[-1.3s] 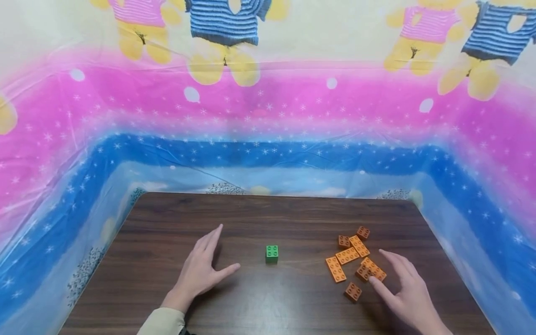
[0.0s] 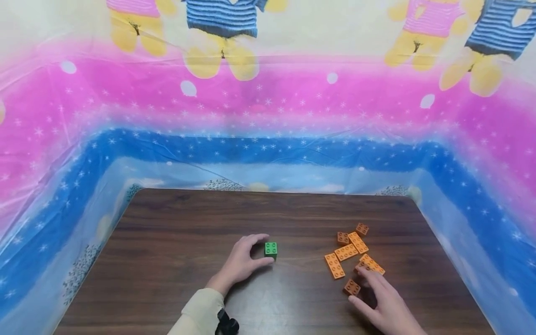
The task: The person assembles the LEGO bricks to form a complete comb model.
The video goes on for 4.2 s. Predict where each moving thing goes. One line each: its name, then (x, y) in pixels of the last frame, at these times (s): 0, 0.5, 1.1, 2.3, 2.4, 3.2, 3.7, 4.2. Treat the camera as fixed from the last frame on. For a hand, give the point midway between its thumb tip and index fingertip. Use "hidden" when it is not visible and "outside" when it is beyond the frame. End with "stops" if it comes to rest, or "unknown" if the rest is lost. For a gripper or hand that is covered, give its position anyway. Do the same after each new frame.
brown square LEGO brick: (352, 288) (352, 288) (352, 289) (336, 275) (334, 272) (311, 255) (294, 248) (283, 244)
right hand: (341, 275) (336, 281) (339, 284) (324, 267) (323, 266) (303, 251) (287, 243) (276, 239)

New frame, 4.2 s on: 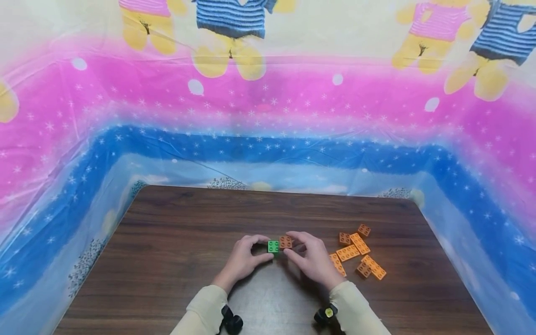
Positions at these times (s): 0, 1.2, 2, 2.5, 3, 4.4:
brown square LEGO brick: (286, 243) (276, 241) stops

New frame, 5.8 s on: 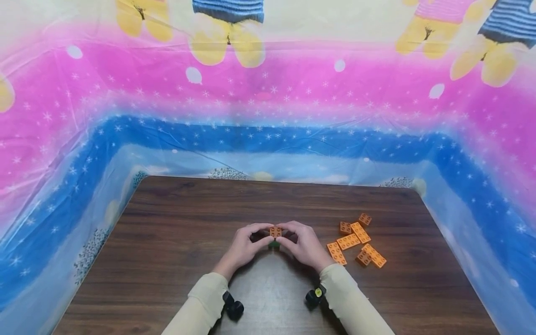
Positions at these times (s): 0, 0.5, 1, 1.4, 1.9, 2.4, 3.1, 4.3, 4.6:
right hand: (270, 230) (271, 228) (282, 231) (295, 235) (314, 242) (322, 247) (326, 248) stops

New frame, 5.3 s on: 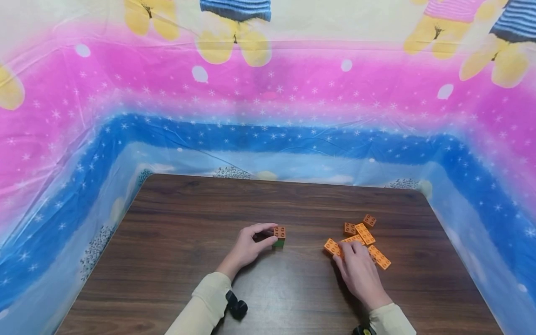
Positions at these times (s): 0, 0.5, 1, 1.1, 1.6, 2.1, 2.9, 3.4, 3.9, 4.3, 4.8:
orange rectangular LEGO plate: (334, 248) (331, 247) (326, 245) (325, 244) (319, 240) (309, 235) (291, 231) (288, 230) stops
right hand: (328, 246) (325, 244) (319, 241) (318, 241) (312, 236) (302, 231) (285, 227) (282, 228) stops

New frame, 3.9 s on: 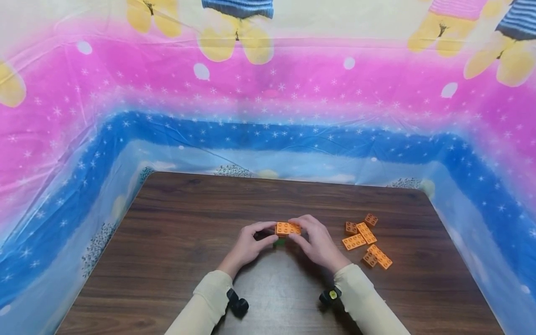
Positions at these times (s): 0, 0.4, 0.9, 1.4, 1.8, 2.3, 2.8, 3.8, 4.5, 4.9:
right hand: (282, 226) (281, 226) (280, 226) (281, 227) (281, 226) (280, 226) (280, 226) (292, 227) (323, 235) (343, 243)

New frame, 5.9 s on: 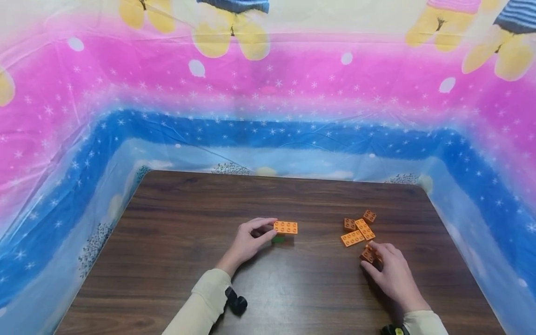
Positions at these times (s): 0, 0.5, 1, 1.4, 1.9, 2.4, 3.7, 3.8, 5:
brown square LEGO brick: (368, 255) (366, 258) (364, 261) (364, 261) (363, 259) (359, 254) (340, 243) (338, 242) (310, 226)
right hand: (355, 249) (353, 252) (351, 255) (350, 255) (349, 252) (345, 249) (329, 239) (327, 238) (303, 224)

